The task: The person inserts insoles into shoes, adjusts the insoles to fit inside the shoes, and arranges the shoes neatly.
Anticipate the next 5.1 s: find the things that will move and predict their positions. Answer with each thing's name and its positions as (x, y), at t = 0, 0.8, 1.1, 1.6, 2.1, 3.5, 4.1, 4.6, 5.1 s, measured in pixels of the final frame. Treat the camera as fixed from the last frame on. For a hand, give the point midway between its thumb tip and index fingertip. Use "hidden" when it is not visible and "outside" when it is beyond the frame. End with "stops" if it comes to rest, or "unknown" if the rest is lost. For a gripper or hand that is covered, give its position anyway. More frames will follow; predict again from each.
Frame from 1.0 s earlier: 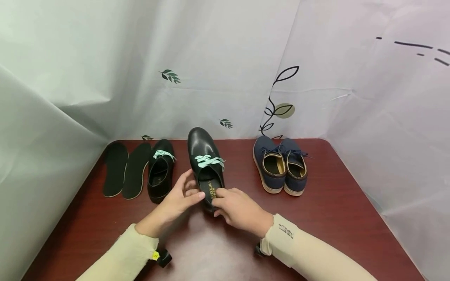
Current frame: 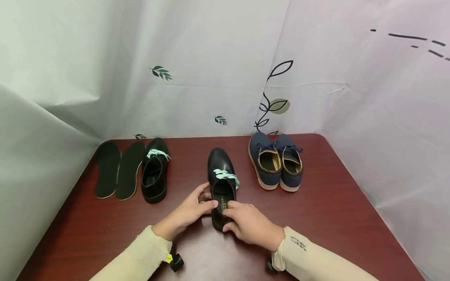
left hand: (210, 194) (205, 193) (206, 184) (212, 183) (208, 176) (209, 177) (192, 185) (128, 152) (121, 156)
right hand: (219, 229) (211, 227) (211, 227) (212, 227) (212, 226) (213, 176) stops

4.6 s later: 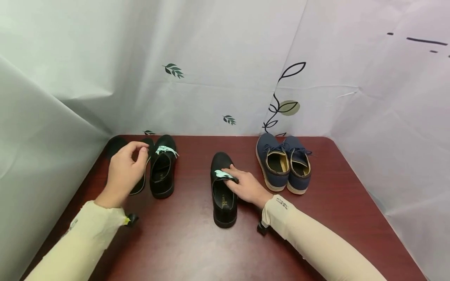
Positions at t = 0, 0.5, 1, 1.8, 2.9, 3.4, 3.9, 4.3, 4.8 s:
black insole with blue and yellow underside: (141, 172) (140, 166) (138, 166) (138, 171) (140, 177) (140, 178) (138, 179) (138, 180) (135, 185)
left hand: (140, 148) (131, 151) (138, 165) (134, 163) (138, 169) (138, 170) (136, 171) (134, 172) (130, 173)

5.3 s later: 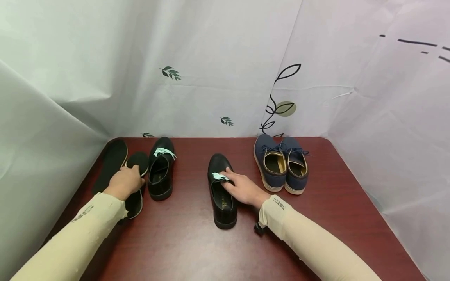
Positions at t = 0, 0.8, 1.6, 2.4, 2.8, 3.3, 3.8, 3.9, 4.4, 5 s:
black insole with blue and yellow underside: (135, 187) (125, 186) (156, 186) (199, 219) (211, 211) (217, 205) (212, 207) (212, 207) (211, 211) (217, 201)
left hand: (132, 177) (121, 175) (152, 182) (197, 211) (204, 205) (212, 196) (221, 192) (220, 194) (213, 204) (216, 197)

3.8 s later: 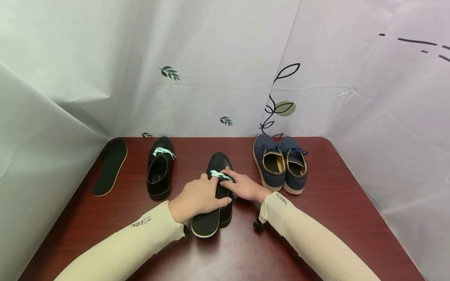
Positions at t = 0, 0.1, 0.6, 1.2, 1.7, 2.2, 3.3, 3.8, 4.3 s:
black insole with blue and yellow underside: (211, 207) (211, 207) (209, 211) (216, 201) (216, 203) (214, 204) (218, 201) (221, 197) (224, 194)
left hand: (219, 192) (219, 194) (212, 204) (214, 196) (216, 198) (212, 205) (214, 196) (219, 195) (215, 202)

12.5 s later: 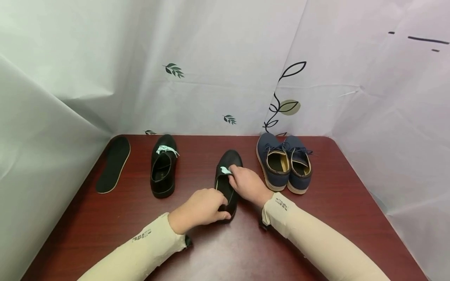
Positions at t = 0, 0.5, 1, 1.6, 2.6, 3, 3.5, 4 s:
black leather shoe with mint laces: (226, 185) (227, 185) (226, 186) (228, 184) (224, 178) (209, 163) (199, 160) (200, 162)
left hand: (221, 220) (220, 221) (225, 213) (204, 176) (210, 170) (190, 156) (186, 153) (186, 158)
right hand: (226, 176) (226, 176) (225, 177) (211, 210) (211, 213) (200, 196) (192, 188) (190, 187)

